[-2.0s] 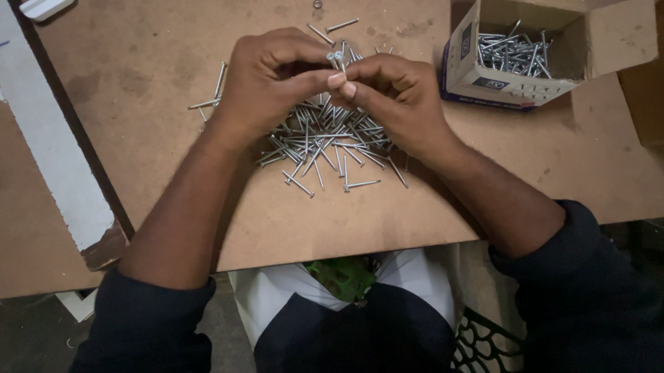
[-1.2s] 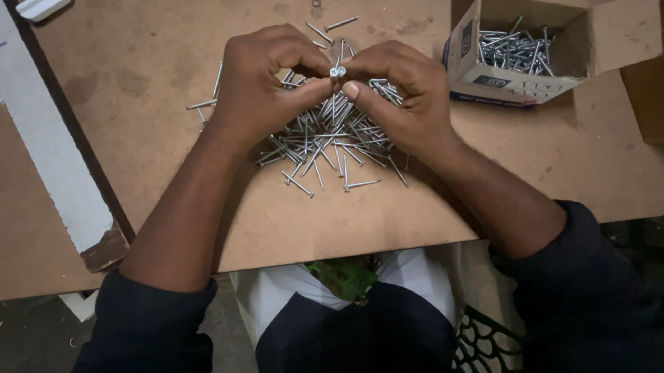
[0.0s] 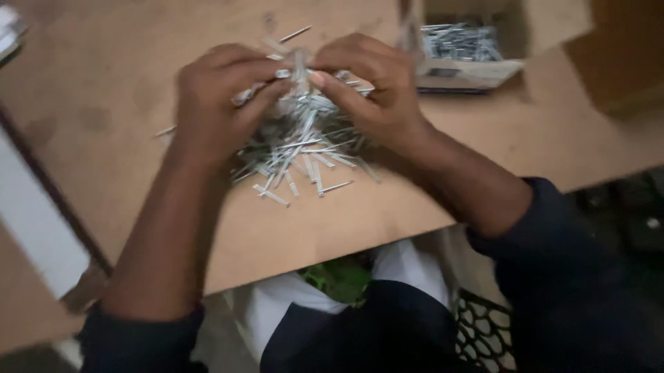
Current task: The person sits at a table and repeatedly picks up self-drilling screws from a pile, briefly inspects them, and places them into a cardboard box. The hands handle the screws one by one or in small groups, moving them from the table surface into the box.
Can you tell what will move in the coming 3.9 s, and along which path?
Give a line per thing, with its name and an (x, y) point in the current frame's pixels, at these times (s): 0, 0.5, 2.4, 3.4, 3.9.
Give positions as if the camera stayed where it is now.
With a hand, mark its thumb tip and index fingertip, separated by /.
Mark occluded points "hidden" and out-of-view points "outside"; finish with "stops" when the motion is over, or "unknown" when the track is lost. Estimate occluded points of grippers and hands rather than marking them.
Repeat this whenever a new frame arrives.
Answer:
silver screw: hidden hidden hidden (287, 64) (292, 77)
left hand: (286, 86)/(278, 71) (286, 84)/(282, 71) (272, 116)/(270, 96) (273, 62)/(267, 47) (280, 72)/(273, 57)
right hand: (314, 76)/(314, 60) outside unknown

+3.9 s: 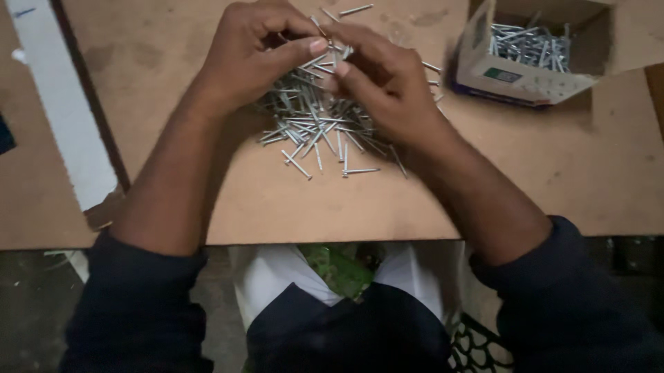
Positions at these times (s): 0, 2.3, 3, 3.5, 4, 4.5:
silver screw: (325, 37) hidden (331, 40) (338, 42) (342, 44) (343, 52)
silver screw: hidden hidden (350, 37) (355, 39) (358, 42) (351, 50)
left hand: (335, 45)/(331, 29) (303, 72)/(305, 63) (332, 46)/(332, 22) (337, 51)/(344, 19) (338, 59)/(345, 29) (333, 64)/(340, 42)
right hand: (340, 66)/(333, 23) (336, 56)/(336, 33) (356, 42)/(354, 22) (363, 39)/(362, 27) (362, 45)/(361, 30) (356, 55)/(359, 50)

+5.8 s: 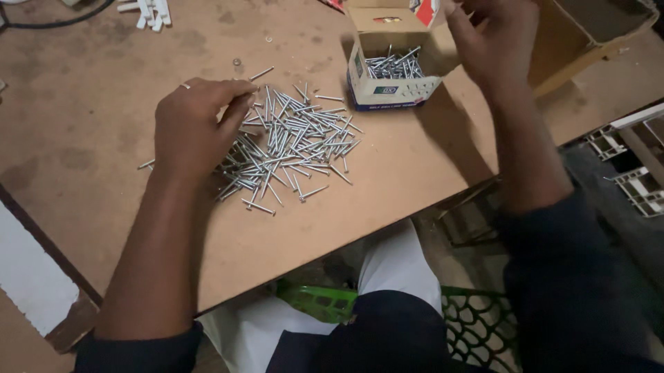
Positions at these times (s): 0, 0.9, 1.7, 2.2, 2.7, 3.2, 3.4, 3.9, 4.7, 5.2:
silver screw: hidden hidden hidden hidden hidden hidden hidden hidden (388, 40) (440, 53)
left hand: (252, 97)/(252, 87) (289, 123)/(284, 86) (260, 129)/(259, 114) (243, 172)/(232, 147) (235, 152)/(234, 141) (228, 137)/(213, 109) (231, 137)/(223, 119) (234, 123)/(230, 115) (241, 138)/(241, 127) (240, 144)/(243, 135)
right hand: (444, 1)/(448, 1) (301, 120)/(287, 108) (378, 64)/(380, 56) unknown

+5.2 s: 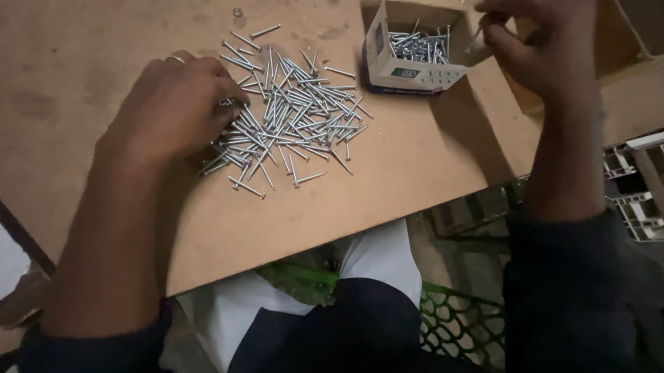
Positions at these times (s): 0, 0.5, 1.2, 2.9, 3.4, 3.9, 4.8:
left hand: (234, 112)/(239, 101) (232, 114)/(236, 99) (223, 119)/(240, 104) (151, 92)/(136, 69) (156, 102)/(151, 88) (159, 111)/(154, 87) (208, 90)/(213, 58)

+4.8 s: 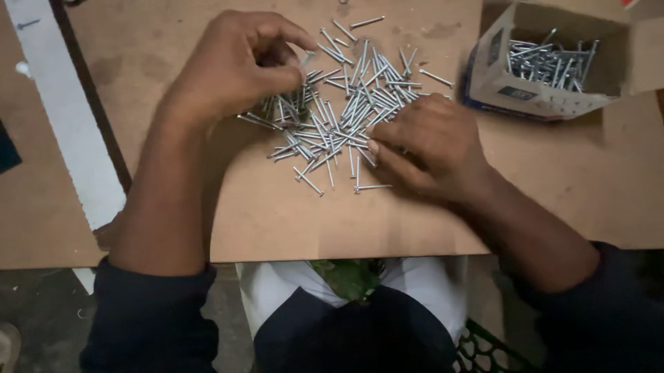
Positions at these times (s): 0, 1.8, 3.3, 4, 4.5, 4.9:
silver screw: (306, 61) (350, 37) hidden hidden hidden hidden
silver screw: hidden hidden hidden (288, 39) (381, 93) (363, 44)
left hand: (298, 80)/(309, 49) (331, 48)/(336, 31) (249, 93)/(247, 72) (283, 70)/(272, 25) (374, 106)/(364, 58) (358, 67)/(351, 24)
right hand: (377, 146)/(377, 130) outside outside (659, 33)/outside (374, 144)/(371, 146) (417, 112)/(419, 109)

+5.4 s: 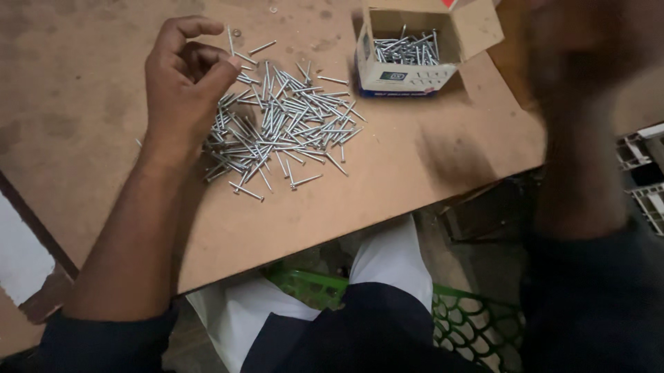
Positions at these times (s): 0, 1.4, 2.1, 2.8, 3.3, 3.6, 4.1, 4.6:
silver screw: hidden (139, 140) (147, 85) (164, 53) (185, 55) (244, 90) (281, 114) hidden
silver screw: hidden (309, 78) (321, 51) hidden hidden hidden hidden hidden
left hand: (242, 54)/(221, 18) (143, 154)/(145, 136) (153, 90)/(155, 80) (158, 69)/(162, 67) (186, 66)/(187, 62) (233, 92)/(237, 86) (268, 114)/(273, 107) (199, 47)/(191, 45)
right hand: (513, 26)/(523, 12) (319, 76)/(320, 73) (331, 55)/(327, 45) unknown

